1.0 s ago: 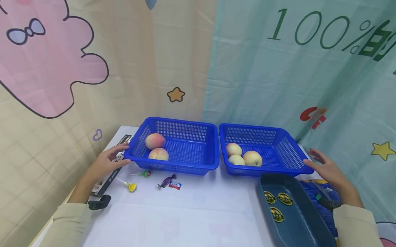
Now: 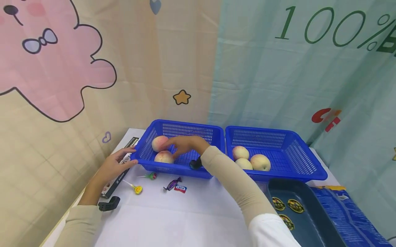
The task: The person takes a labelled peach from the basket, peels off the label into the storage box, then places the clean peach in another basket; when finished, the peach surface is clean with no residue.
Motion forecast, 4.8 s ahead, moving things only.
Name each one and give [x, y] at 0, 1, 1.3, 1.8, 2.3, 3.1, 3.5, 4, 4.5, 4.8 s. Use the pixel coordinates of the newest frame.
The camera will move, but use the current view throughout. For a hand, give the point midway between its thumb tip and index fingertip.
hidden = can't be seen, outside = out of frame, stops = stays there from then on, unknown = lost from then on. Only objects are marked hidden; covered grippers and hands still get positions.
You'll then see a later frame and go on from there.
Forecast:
pale yellow-pink peach: [164, 158] [165, 157] [171, 145] [213, 182] [220, 200] [212, 200] [208, 201] [208, 201] [228, 212] [223, 207]
right hand: [163, 156] [162, 158] [170, 144] [211, 180] [217, 199] [212, 197] [210, 199] [209, 201] [224, 206] [220, 197]

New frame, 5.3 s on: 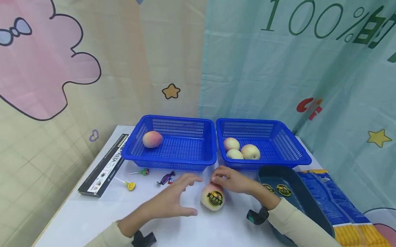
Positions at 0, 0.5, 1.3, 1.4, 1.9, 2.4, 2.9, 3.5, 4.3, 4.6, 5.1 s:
pale yellow-pink peach: [212, 197] [210, 193] [210, 192] [209, 191] [210, 192] [210, 192] [209, 193] [233, 170] [278, 149] [272, 153] [282, 156]
black and gold oval label: [215, 198] [211, 190] [218, 197] [224, 195] [288, 205] [291, 206] stops
left hand: [198, 195] [208, 193] [208, 194] [208, 194] [208, 192] [207, 192] [207, 192] [230, 171] [280, 150] [274, 153] [270, 154]
right hand: [210, 183] [214, 183] [222, 192] [230, 189] [289, 198] [289, 201] [287, 179] [303, 155] stops

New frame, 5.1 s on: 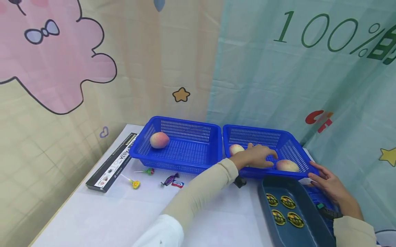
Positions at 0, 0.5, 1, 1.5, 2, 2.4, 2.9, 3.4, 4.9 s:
pink-blushed peach: [160, 140] [160, 140] [160, 140] [160, 140] [159, 137] [178, 142] [208, 193] [208, 200] [212, 200]
black and gold oval label: hidden hidden hidden hidden hidden [176, 135] [203, 186] [203, 194] [215, 199]
left hand: [275, 163] [195, 146] [136, 150] [135, 152] [136, 152] [135, 151] [134, 149] [134, 149] [209, 199]

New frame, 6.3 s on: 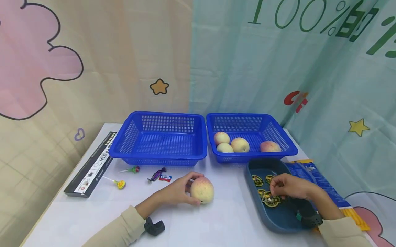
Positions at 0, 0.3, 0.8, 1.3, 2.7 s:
pink-blushed peach: [202, 191] [202, 191] [202, 191] [203, 190] [260, 147]
black and gold oval label: [271, 200] [271, 211] stops
left hand: [201, 191] [201, 190] [200, 191] [204, 190] [262, 145]
right hand: [272, 194] [268, 205] [268, 206] [280, 157] [290, 149]

